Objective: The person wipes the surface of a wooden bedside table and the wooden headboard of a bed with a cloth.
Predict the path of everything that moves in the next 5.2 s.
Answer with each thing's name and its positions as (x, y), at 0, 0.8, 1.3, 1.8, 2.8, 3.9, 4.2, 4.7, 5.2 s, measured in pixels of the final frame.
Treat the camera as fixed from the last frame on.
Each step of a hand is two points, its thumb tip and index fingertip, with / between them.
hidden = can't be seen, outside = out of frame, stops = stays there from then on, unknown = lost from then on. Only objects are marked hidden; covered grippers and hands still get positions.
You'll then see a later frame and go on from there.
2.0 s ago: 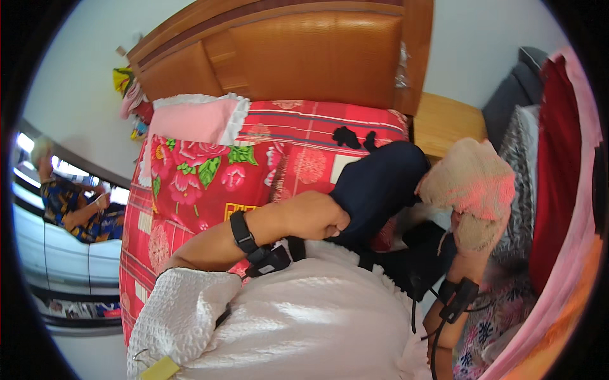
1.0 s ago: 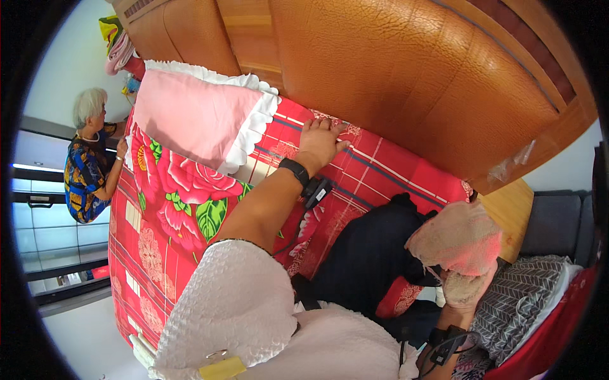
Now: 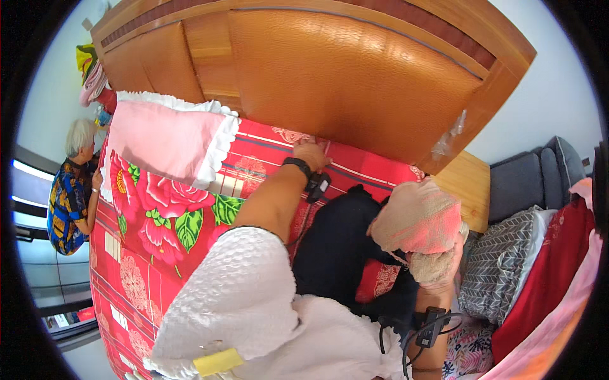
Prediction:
beige and pink cloth: (421, 226) (445, 235) (450, 262) (415, 232) (408, 146) (423, 163) (414, 137) (444, 157) (418, 181)
left hand: (330, 160)/(322, 141) (385, 181)/(375, 166) (449, 274)/(458, 226) (401, 147)/(411, 157) (397, 127)/(417, 111) (428, 135)/(439, 135) (413, 112)/(425, 109) (453, 121)/(461, 122) (402, 163)/(409, 162)
right hand: (458, 228)/(438, 215) (471, 244)/(459, 230) (479, 262)/(455, 240) (442, 256)/(421, 234) (422, 155)/(415, 148) (433, 172)/(419, 162) (430, 145)/(411, 134) (450, 177)/(436, 164) (438, 185)/(425, 176)

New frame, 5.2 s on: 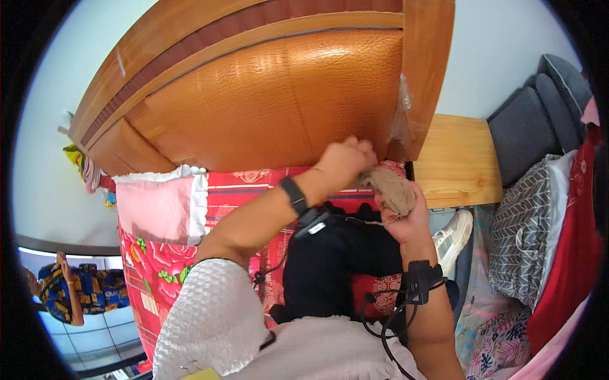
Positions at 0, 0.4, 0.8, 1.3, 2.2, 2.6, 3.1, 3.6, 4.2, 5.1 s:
beige and pink cloth: (383, 182) (324, 113) (339, 168) (311, 153) (288, 154) (250, 112) (270, 159) (230, 98) (228, 154) (179, 129)
left hand: (359, 168)/(369, 164) (298, 91)/(304, 71) (313, 160)/(322, 149) (287, 154)/(292, 140) (279, 151)/(261, 143) (226, 110)/(201, 96) (260, 156)/(241, 158) (212, 93)/(194, 77) (217, 149)/(198, 147) (167, 122)/(147, 112)
right hand: (406, 180)/(388, 175) (367, 127)/(348, 126) (366, 163)/(348, 162) (350, 144)/(334, 144) (320, 143)/(307, 147) (306, 114)/(288, 118) (287, 151)/(280, 154) (258, 88)/(247, 96) (256, 140)/(248, 146) (195, 133)/(191, 132)

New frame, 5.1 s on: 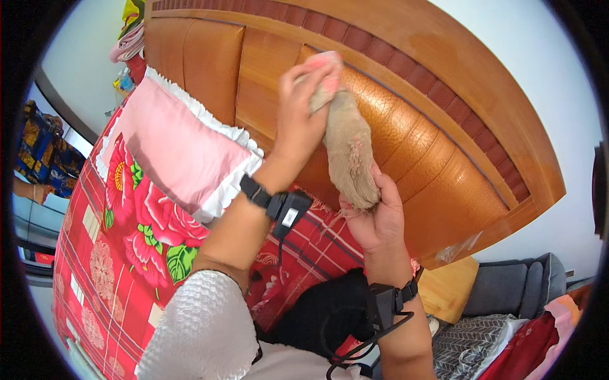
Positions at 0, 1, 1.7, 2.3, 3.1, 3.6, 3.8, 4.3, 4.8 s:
beige and pink cloth: (344, 131) (303, 196) (427, 282) (402, 256) (407, 286) (439, 359) (441, 372) outside (439, 333)
left hand: (318, 97)/(317, 67) (287, 173)/(280, 167) (423, 259)/(433, 253) (392, 224)/(389, 217) (409, 260)/(419, 252) (460, 352)/(458, 344) (460, 369)/(458, 361) outside (468, 257)/(483, 256)
right hand: (378, 167)/(359, 151) (320, 207)/(318, 197) (448, 312)/(446, 298) (426, 286)/(424, 277) (414, 309)/(416, 296) (455, 360)/(454, 340) (443, 379)/(447, 357) outside (448, 332)/(450, 324)

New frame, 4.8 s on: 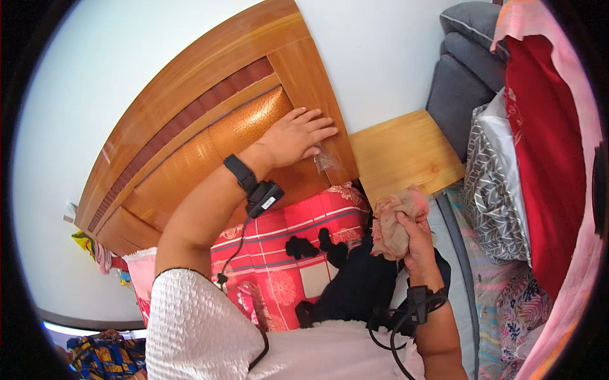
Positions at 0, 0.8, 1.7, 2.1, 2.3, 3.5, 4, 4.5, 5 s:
beige and pink cloth: (396, 220) (314, 88) (303, 38) (345, 143) (361, 173) (358, 179) (340, 121) (350, 128) (346, 135)
left hand: (318, 147)/(333, 126) (288, 150)/(296, 141) (290, 150)/(299, 139) (290, 150)/(300, 138) (287, 149)/(300, 136) (277, 149)/(294, 137) (281, 151)/(294, 141) (297, 125)/(313, 111) (292, 95)/(310, 82)
right hand: (402, 212)/(403, 200) (320, 100)/(308, 87) (304, 23)/(297, 12) (345, 130)/(347, 128) (357, 160)/(358, 156) (361, 172)/(359, 163) (332, 110)/(327, 107) (344, 116)/(350, 110) (337, 114)/(331, 118)

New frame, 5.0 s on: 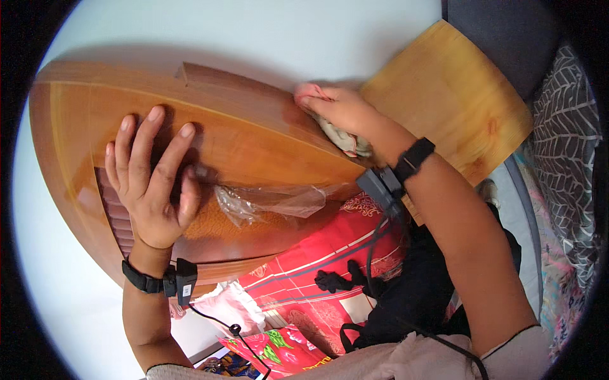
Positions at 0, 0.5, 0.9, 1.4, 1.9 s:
beige and pink cloth: (331, 123) (345, 131) (344, 133) (364, 187) (233, 165)
left hand: (179, 170)/(184, 128) (172, 177)/(177, 135) (170, 175)/(182, 133) (179, 172)/(194, 140) (311, 226)/(312, 206)
right hand: (300, 99)/(297, 104) (325, 114)/(335, 124) (317, 121)/(320, 127) (354, 188)/(356, 156) (261, 176)/(219, 162)

